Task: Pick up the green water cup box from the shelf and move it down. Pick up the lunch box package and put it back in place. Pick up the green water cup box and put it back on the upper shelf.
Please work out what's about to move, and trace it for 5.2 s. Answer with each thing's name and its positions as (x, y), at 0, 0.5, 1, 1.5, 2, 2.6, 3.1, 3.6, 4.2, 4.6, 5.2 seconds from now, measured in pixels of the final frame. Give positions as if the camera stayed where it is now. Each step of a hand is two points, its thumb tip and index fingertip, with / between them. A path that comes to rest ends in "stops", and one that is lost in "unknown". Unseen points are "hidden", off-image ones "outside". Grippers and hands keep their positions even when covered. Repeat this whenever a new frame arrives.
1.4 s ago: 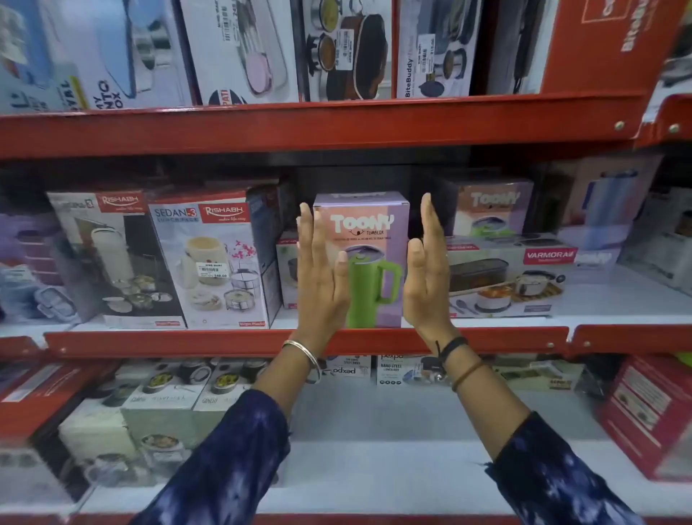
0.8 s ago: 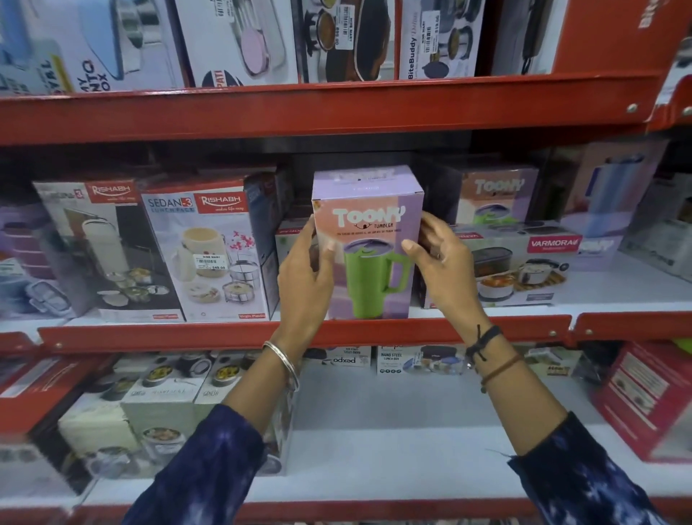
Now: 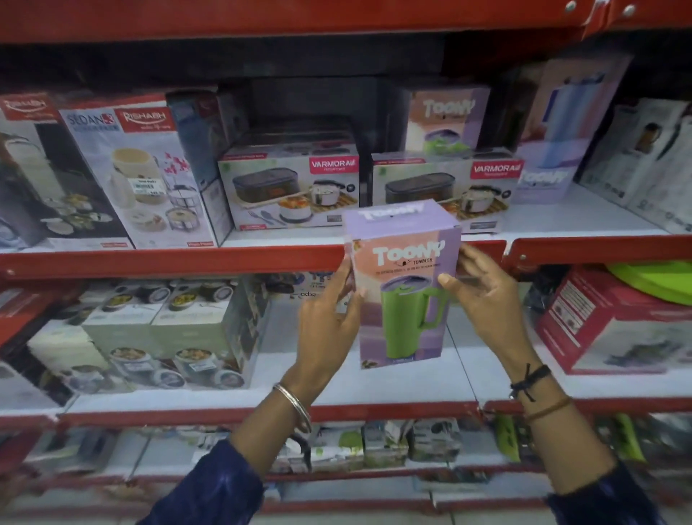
purple Toony green tumbler box: (401, 288) (401, 325) (397, 336) (396, 341) (396, 341) (396, 341) (396, 341) (396, 341) (396, 341) (396, 341) (402, 341)
white Varmora lunch box package: (443, 189) (443, 189) (443, 189) (443, 189) (446, 179) (378, 240) (318, 196) (285, 203) stops
left hand: (360, 290)/(344, 249) (363, 342)/(362, 318) (370, 349)/(362, 320) (384, 209)/(367, 190) (361, 194)/(355, 170) (287, 253)/(279, 231) (235, 225)/(221, 198) (246, 235)/(231, 200) (271, 257)/(270, 237) (370, 338)/(356, 303) (366, 347)/(365, 323)
right hand: (440, 277)/(453, 239) (433, 338)/(440, 310) (428, 344)/(431, 319) (509, 194)/(534, 172) (517, 194)/(537, 163) (457, 248)/(471, 222) (389, 210)/(420, 175) (344, 221)/(363, 183) (357, 229)/(377, 188) (446, 321)/(456, 302) (438, 351)/(437, 330)

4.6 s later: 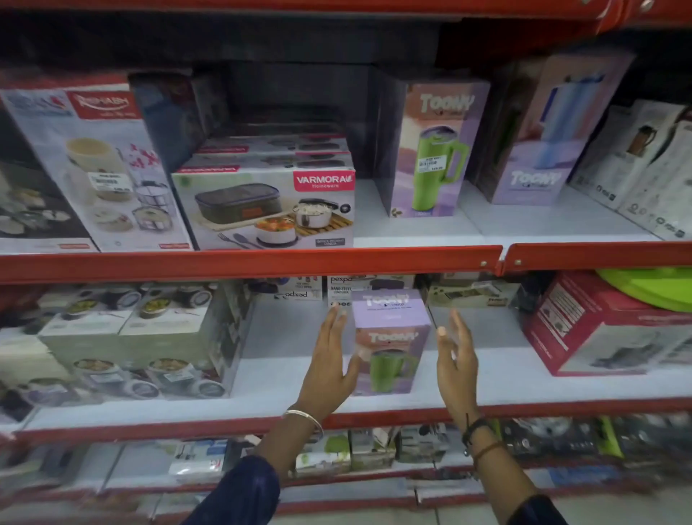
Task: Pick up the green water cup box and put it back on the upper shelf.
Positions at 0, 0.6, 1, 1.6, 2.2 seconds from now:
purple Toony green tumbler box: (388, 343) (393, 348) (395, 335) (412, 305) (473, 161)
left hand: (360, 348)/(346, 311) (356, 357)/(355, 331) (350, 312)/(343, 294) (366, 279)/(354, 245) (430, 176)/(425, 117)
right hand: (440, 330)/(450, 309) (430, 360)/(429, 337) (445, 319)/(448, 296) (472, 283)/(480, 255) (501, 173)/(535, 129)

